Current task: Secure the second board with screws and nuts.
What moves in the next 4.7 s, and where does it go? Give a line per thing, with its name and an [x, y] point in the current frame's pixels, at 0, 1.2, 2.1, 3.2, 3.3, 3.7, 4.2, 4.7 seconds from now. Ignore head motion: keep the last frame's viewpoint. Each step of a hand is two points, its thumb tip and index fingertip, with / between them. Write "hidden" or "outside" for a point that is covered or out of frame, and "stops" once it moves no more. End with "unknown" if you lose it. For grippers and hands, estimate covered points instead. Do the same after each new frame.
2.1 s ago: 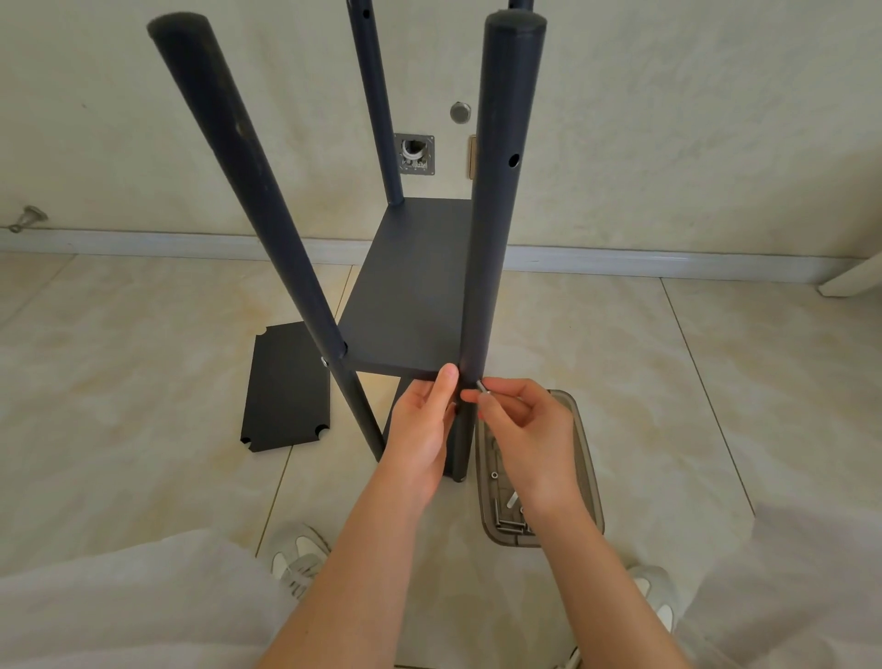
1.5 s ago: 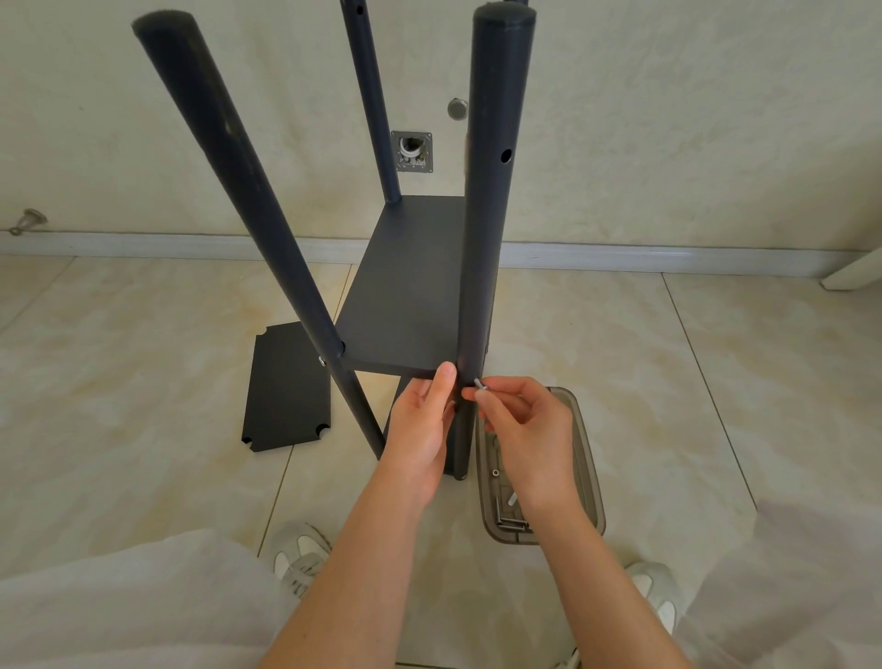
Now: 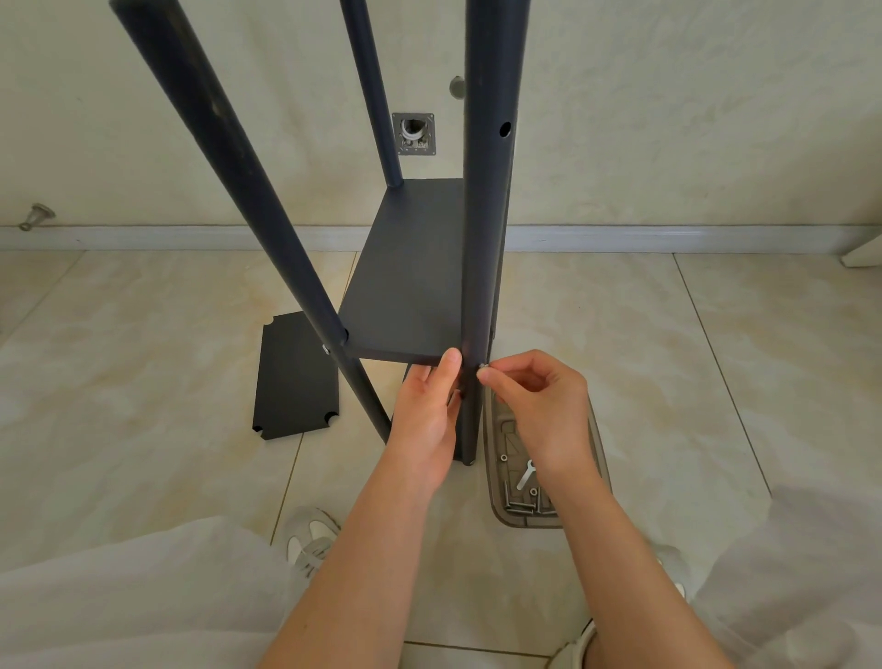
black shelf rack: [412, 270] [427, 264] [429, 266] [435, 267] stops
translucent plastic box: [546, 452] [546, 452] [546, 452] [572, 435] [578, 428] [588, 425] stops
left hand: [453, 349]/[461, 346] [484, 371]/[460, 326] [480, 360]/[453, 322] [478, 360]/[451, 329] [478, 361]/[452, 330] [478, 360]/[455, 328] stops
right hand: [483, 367]/[488, 368] [478, 358]/[476, 310] [515, 330]/[500, 356] [631, 430]/[628, 431] [638, 426]/[636, 425] [592, 405]/[584, 401] [572, 471]/[568, 462] [581, 445]/[580, 448]

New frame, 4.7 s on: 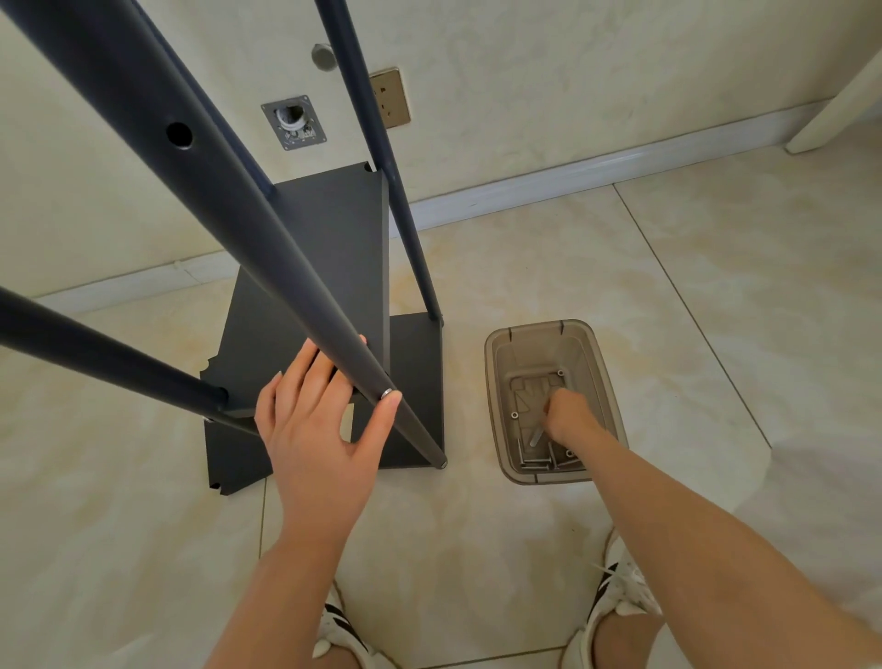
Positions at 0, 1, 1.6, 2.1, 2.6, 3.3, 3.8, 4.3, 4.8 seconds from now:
black shelf rack: [309, 286] [300, 290] [170, 300] [149, 362] [173, 406] [200, 424] [247, 401] [247, 398] [251, 394]
silver screw: [389, 393] [393, 389] [244, 344] [203, 396] [214, 463] [235, 504] [289, 480] [276, 480] [275, 478]
left hand: [387, 389]/[361, 351] [391, 388]/[367, 347] [240, 350]/[223, 331] [194, 398]/[178, 402] [215, 464]/[211, 447] [236, 511]/[223, 482] [292, 485]/[270, 453] [274, 477]/[292, 498] [288, 475]/[236, 466]
right hand: [551, 418]/[552, 421] [403, 374]/[398, 372] [300, 333]/[301, 339] [257, 355]/[258, 362] [264, 402]/[260, 407] [282, 440]/[277, 445] [317, 423]/[309, 429] [325, 433]/[317, 435] [322, 435]/[324, 437]

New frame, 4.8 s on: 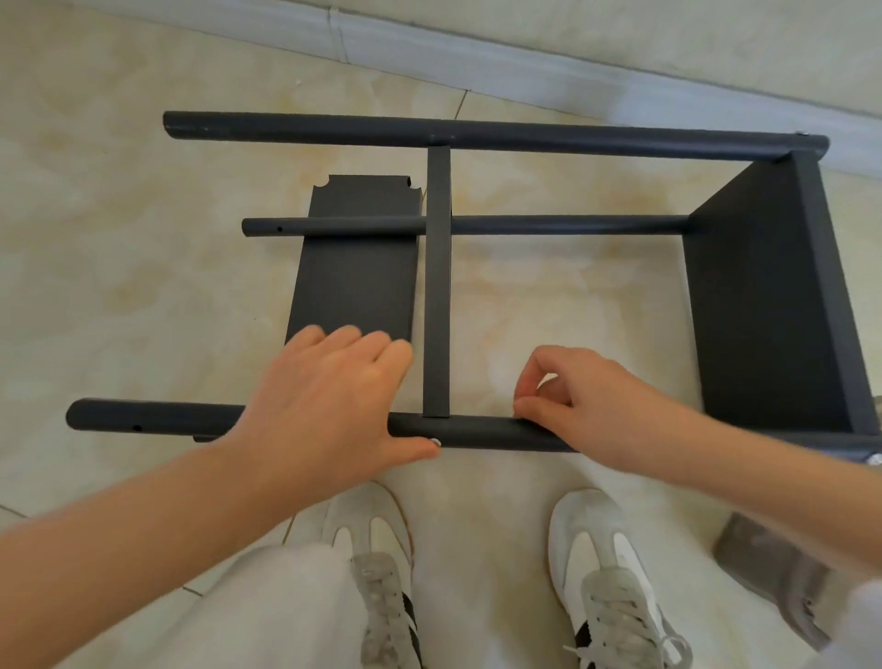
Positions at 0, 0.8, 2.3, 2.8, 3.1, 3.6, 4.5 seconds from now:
silver screw: [436, 443] [426, 457] stops
left hand: [450, 443]/[386, 396] [438, 457]/[449, 341] [439, 455]/[448, 354] stops
right hand: [510, 399]/[520, 409] [451, 397]/[452, 398] [441, 412]/[428, 417] [432, 419]/[427, 429] [430, 416]/[426, 427] [432, 418]/[430, 428] [436, 422]/[434, 427]

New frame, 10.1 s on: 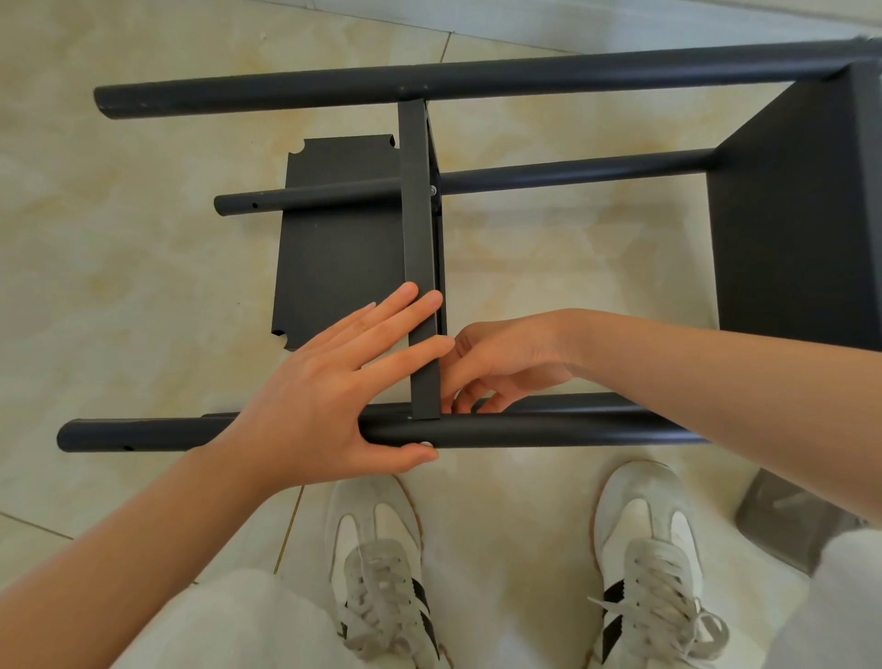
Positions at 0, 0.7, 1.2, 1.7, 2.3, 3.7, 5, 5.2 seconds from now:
black shelf rack: [422, 261] [421, 261] [421, 262] [422, 260] [422, 262] [422, 262] [425, 160] [466, 21]
silver screw: [426, 444] [427, 446] [426, 445] [426, 444] [426, 445] [425, 444] [442, 315] [487, 238]
left hand: [441, 439]/[447, 330] [441, 439]/[447, 330] [441, 441]/[448, 330] [441, 439]/[448, 332] [441, 441]/[448, 330] [392, 429]/[411, 472] [284, 218]/[271, 218] [337, 49]/[274, 27]
right hand: [432, 405]/[424, 417] [430, 404]/[433, 416] [435, 405]/[434, 414] [432, 407]/[435, 417] [433, 407]/[433, 419] [451, 425]/[436, 416] [481, 323]/[455, 307] [520, 255]/[493, 229]

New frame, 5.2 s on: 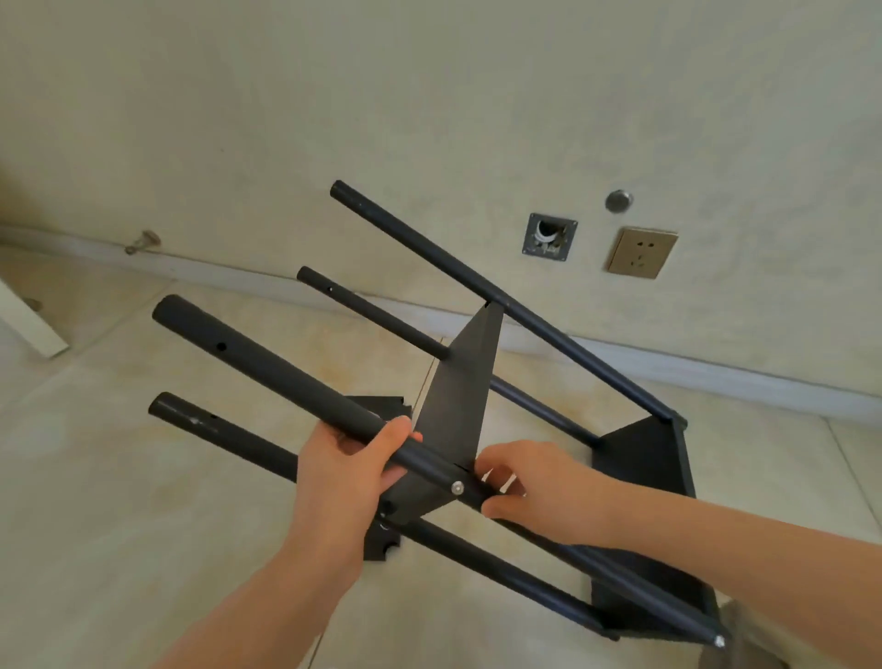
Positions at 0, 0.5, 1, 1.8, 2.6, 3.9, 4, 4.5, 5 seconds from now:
black shelf rack: [451, 408] [515, 358] [628, 430] [654, 452] [680, 474] [674, 470] [672, 470] [681, 475] [637, 455]
silver screw: [458, 488] [497, 461] [543, 566] [445, 534] hidden hidden hidden hidden hidden
left hand: [407, 422]/[384, 409] [491, 345]/[467, 321] [565, 418]/[532, 368] [492, 423]/[483, 369] [470, 416]/[438, 368] [837, 620]/[774, 469] [846, 619]/[772, 473] [857, 608]/[768, 484] [833, 601]/[760, 491]
right hand: [473, 496]/[462, 481] [501, 490]/[493, 467] [733, 409]/[719, 389] outside outside outside outside outside outside

